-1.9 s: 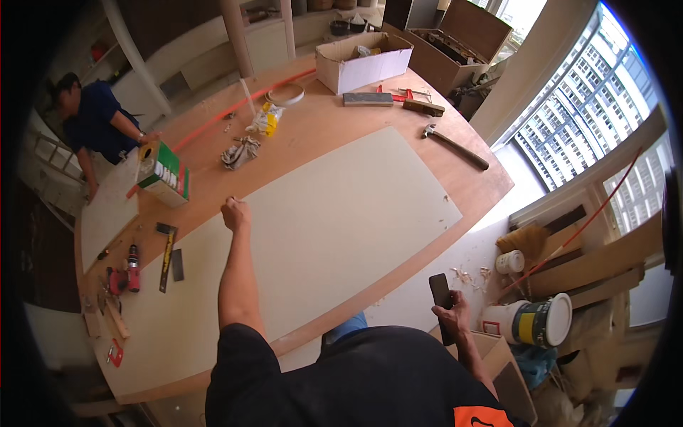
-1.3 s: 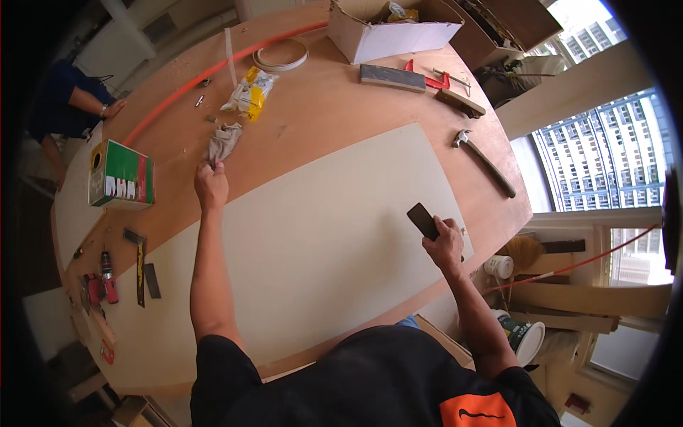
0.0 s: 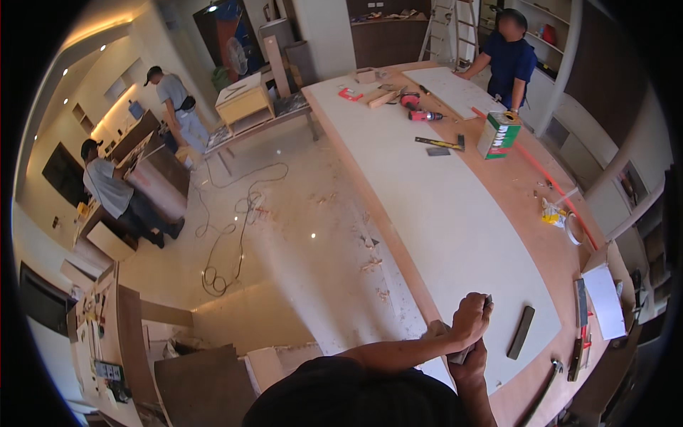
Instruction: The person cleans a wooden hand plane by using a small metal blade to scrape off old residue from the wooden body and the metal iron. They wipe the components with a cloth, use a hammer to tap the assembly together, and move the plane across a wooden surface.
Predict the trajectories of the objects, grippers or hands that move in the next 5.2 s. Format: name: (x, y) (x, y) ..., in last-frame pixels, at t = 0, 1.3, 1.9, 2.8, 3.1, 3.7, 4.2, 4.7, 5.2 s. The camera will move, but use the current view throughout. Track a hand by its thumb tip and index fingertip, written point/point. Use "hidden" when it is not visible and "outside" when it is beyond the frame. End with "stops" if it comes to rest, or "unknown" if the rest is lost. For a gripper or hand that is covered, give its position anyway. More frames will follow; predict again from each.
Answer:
crumpled grey cloth: (459, 350) hidden outside (507, 422) (505, 413) outside outside outside (516, 419)
teal metal plane blade: hidden hidden hidden (512, 426) (502, 415) (504, 415) (508, 420) (510, 421) outside
right hand: (483, 329)/(468, 316) outside outside (525, 401)/(514, 399) (515, 400)/(505, 395) (508, 416)/(500, 408) (503, 426)/(488, 425) (527, 425)/(514, 415) (513, 414)/(507, 412)

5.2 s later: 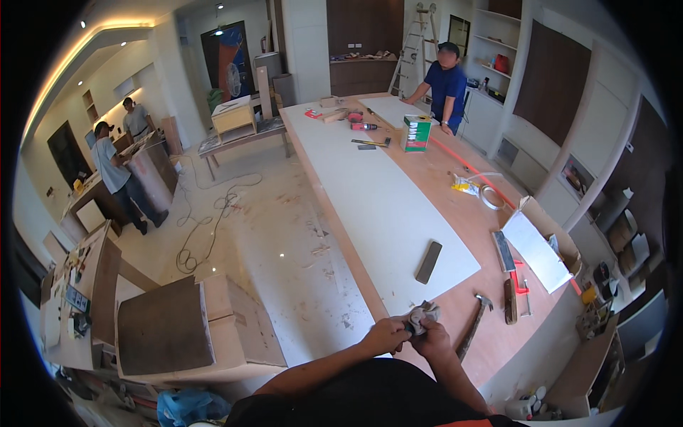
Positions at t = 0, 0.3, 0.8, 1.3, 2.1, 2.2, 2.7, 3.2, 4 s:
crumpled grey cloth: (423, 316) (453, 311) (429, 316) (439, 315) (439, 317) (439, 317) (433, 312) (436, 320) (410, 318)
teal metal plane blade: (409, 326) (424, 334) (423, 326) (420, 330) (418, 332) (417, 331) (421, 334) (419, 334) (421, 315)
left hand: (407, 331)/(403, 339) (413, 338)/(405, 346) (420, 333)/(416, 340) (420, 336)/(413, 343) (419, 335)/(412, 345) (418, 334)/(411, 344) (420, 339)/(412, 347) (416, 337)/(409, 346) (419, 327)/(410, 336)
right hand: (420, 314)/(412, 311) (459, 303)/(460, 297) (442, 309)/(436, 303) (438, 312)/(438, 307) (432, 319)/(433, 316) (432, 320)/(433, 317) (441, 314)/(436, 309) (432, 323)/(429, 323) (430, 312)/(420, 311)

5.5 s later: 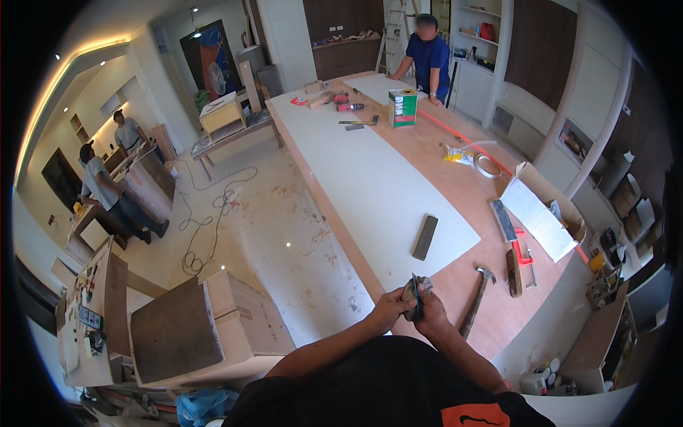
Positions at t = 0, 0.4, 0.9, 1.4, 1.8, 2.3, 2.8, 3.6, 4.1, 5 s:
crumpled grey cloth: (417, 295) (425, 297) (433, 291) (417, 301) (429, 299) (426, 297) (441, 292) (495, 278) (444, 305) (446, 303)
teal metal plane blade: (415, 292) (421, 292) (427, 292) (423, 284) (421, 308) (419, 305) (417, 282) (409, 297) (399, 281) (382, 261)
left hand: (415, 296)/(420, 288) (418, 300)/(419, 292) (423, 309)/(417, 314) (414, 306)/(412, 310) (417, 313)/(413, 318) (415, 313)/(411, 318) (412, 300)/(410, 306) (401, 311)/(399, 316) (395, 287)/(393, 295) (380, 268)/(382, 268)
right hand: (421, 281)/(413, 281) (427, 282)/(422, 282) (438, 282)/(426, 284) (422, 298)/(417, 289) (432, 295)/(430, 287) (427, 292)/(426, 284) (444, 289)/(441, 276) (505, 270)/(501, 259) (447, 316)/(447, 316) (508, 289)/(520, 289)

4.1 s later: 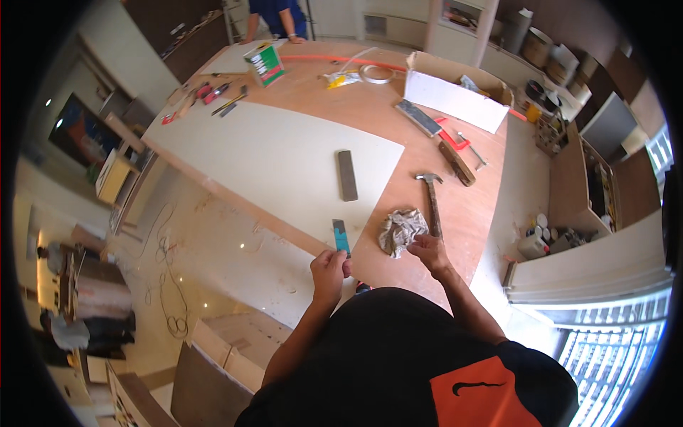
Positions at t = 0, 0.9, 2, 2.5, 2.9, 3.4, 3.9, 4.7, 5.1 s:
teal metal plane blade: (341, 238) (319, 222) (408, 248) (408, 260) (409, 265) hidden hidden (390, 237) (428, 231)
wooden hand plane: (457, 163) (455, 160) (445, 214) (424, 222) (454, 217) (521, 192) (597, 220) (504, 202) (490, 218)
small dark metal chip breaker: hidden hidden (427, 234) (417, 245) (431, 245) (386, 258) (389, 258) (389, 258) hidden
left hand: (342, 247)/(345, 255) (321, 229)/(323, 229) (417, 231)/(420, 235) (422, 241)/(421, 239) (423, 247)/(419, 243) (382, 258)/(376, 256) (363, 263)/(359, 263) (398, 249)/(392, 236) (428, 243)/(423, 216)
right hand: (412, 241)/(412, 240) (459, 181)/(471, 175) (433, 242)/(434, 220) (431, 243)/(432, 209) (441, 240)/(442, 216) (502, 224)/(495, 190) (554, 262)/(545, 188) (496, 224)/(511, 196) (480, 237)/(474, 215)

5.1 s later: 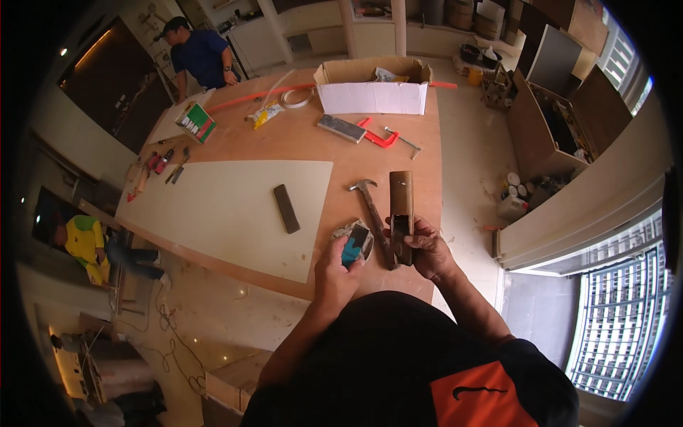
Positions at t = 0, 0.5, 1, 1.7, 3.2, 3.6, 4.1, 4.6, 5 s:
teal metal plane blade: (354, 246) (372, 250) (382, 261) (388, 257) (408, 260) (405, 261) (384, 264) hidden hidden
wooden hand plane: (401, 218) (387, 217) (383, 222) (390, 230) (405, 241) (401, 244) (378, 243) (367, 245) (371, 245)
left hand: (359, 257)/(344, 234) (370, 248)/(371, 246) (383, 243)/(385, 254) (386, 249)/(385, 259) (345, 272)/(341, 269) (328, 268)/(326, 270) (352, 263)/(348, 255) (382, 277)/(377, 274) (379, 276)/(374, 274)
right hand: (408, 236)/(399, 214) (403, 214)/(385, 212) (402, 220)/(385, 217) (403, 227)/(385, 231) (420, 239)/(404, 236) (415, 239)/(399, 239) (392, 234)/(375, 240) (380, 242)/(365, 248) (383, 242)/(367, 249)

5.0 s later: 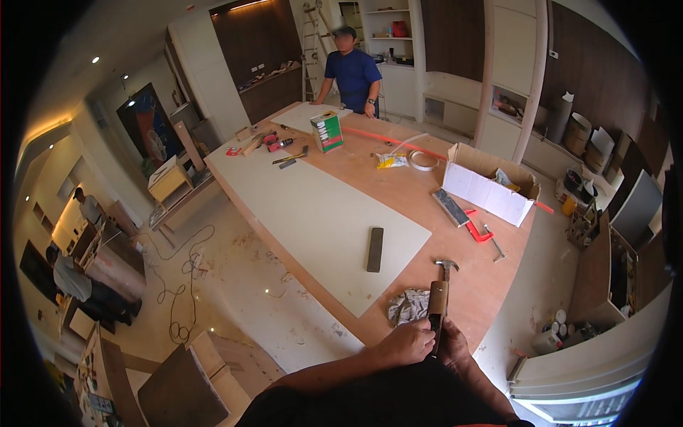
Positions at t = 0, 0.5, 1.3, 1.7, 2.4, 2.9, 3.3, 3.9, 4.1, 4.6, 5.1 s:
teal metal plane blade: hidden hidden hidden hidden (429, 331) (430, 332) (433, 334) (469, 362) (472, 369) (472, 361) (469, 314)
wooden hand plane: (437, 314) (436, 315) (432, 315) (430, 317) (429, 314) (432, 314) (437, 315) (478, 344) (481, 353) (480, 345) (478, 298)
claw hammer: (446, 281) (446, 281) (446, 281) (446, 281) (446, 281) (446, 281) (446, 281) (444, 298) (444, 300) (434, 290) (410, 295)
small dark metal chip breaker: (434, 322) (434, 324) (431, 324) (429, 325) (430, 323) (431, 322) (435, 323) (474, 352) (476, 360) (478, 351) (475, 303)
left hand: (433, 340)/(429, 336) (433, 341)/(429, 336) (431, 336)/(423, 335) (429, 333)/(419, 329) (431, 332)/(416, 324) (433, 331)/(419, 326) (434, 332)/(416, 329) (450, 314)/(443, 310) (446, 319)/(438, 303) (437, 304)/(431, 304) (402, 311)/(405, 312)
right hand: (448, 315)/(431, 315) (447, 316)/(430, 315) (443, 316)/(427, 316) (442, 315)/(425, 315) (441, 313)/(425, 316) (441, 313)/(426, 314) (438, 319)/(429, 317) (479, 346)/(474, 341) (482, 355)/(477, 351) (482, 346)/(475, 342) (483, 297)/(473, 293)

